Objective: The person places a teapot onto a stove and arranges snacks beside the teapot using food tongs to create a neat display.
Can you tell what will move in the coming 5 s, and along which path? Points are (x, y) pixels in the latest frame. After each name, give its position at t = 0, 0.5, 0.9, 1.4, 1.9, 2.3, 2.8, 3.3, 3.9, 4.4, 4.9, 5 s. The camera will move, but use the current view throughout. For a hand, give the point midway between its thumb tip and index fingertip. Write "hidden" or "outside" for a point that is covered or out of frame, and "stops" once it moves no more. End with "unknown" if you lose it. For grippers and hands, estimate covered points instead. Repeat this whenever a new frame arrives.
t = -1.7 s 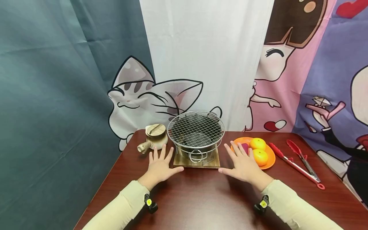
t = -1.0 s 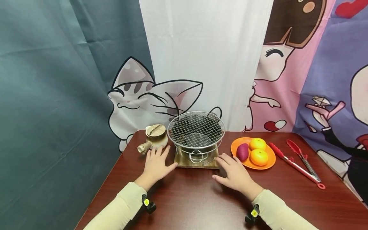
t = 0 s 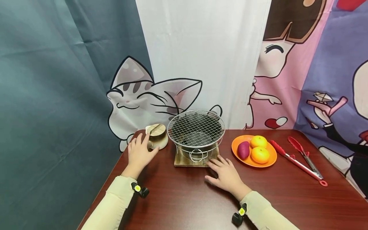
ceramic side-handle teapot: (156, 137) (156, 137) (156, 137) (156, 137) (156, 137) (156, 137) (157, 136) (157, 136) (157, 135) (156, 130) (155, 125) (154, 123)
left hand: (152, 141) (150, 140) (149, 139) (147, 141) (146, 142) (148, 144) (148, 145) (148, 145) (149, 144) (147, 139) (146, 133) (145, 131)

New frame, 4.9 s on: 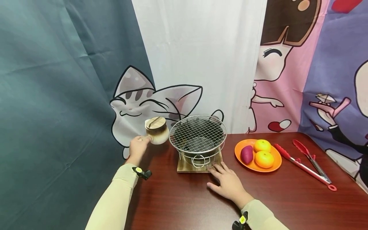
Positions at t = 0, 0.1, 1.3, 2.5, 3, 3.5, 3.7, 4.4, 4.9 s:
ceramic side-handle teapot: (156, 130) (156, 129) (156, 118) (170, 109) (177, 108) (182, 108) (183, 110) (184, 111) (184, 113)
left hand: (148, 139) (147, 137) (146, 125) (160, 117) (166, 116) (171, 115) (173, 117) (174, 118) (174, 119)

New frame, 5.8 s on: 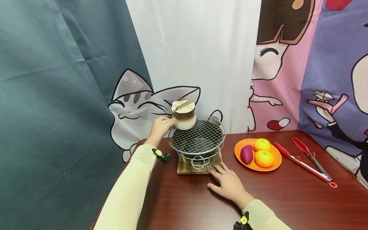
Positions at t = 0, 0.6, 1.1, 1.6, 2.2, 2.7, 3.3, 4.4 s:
left hand: (173, 122) (170, 120) (159, 121) (153, 128) (161, 140) (171, 152) (184, 164) (201, 175)

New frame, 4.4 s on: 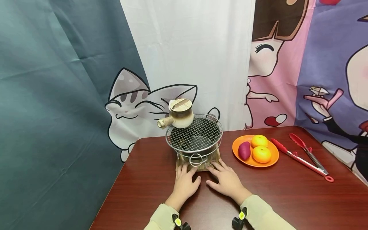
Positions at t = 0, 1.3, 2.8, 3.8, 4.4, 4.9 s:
right hand: (206, 175) (206, 176) (254, 151) (300, 144) (313, 158) (309, 160)

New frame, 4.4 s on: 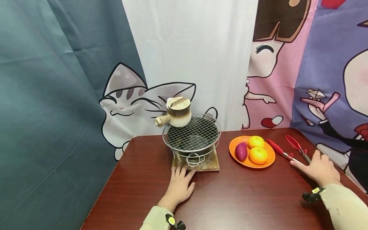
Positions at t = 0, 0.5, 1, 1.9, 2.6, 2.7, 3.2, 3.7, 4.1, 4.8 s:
red-tipped metal food tongs: (297, 158) (297, 158) (297, 157) (299, 152) (294, 144) (293, 143) (285, 146) (282, 145) (281, 147) (280, 149)
right hand: (309, 160) (304, 161) (303, 161) (308, 156) (302, 147) (300, 146) (293, 146) (289, 147) (288, 148) (286, 150)

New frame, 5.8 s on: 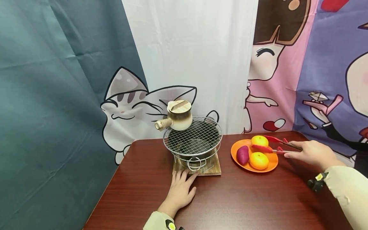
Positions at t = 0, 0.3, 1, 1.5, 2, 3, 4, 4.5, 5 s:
red-tipped metal food tongs: (283, 148) (283, 142) (278, 128) (272, 119) (262, 116) (237, 113) (222, 120) stops
orange tangerine: (259, 142) (260, 137) (254, 123) (247, 115) (238, 112) (215, 109) (203, 117) (202, 119) (201, 120)
right hand: (289, 149) (290, 143) (285, 128) (278, 119) (268, 115) (241, 112) (225, 120) stops

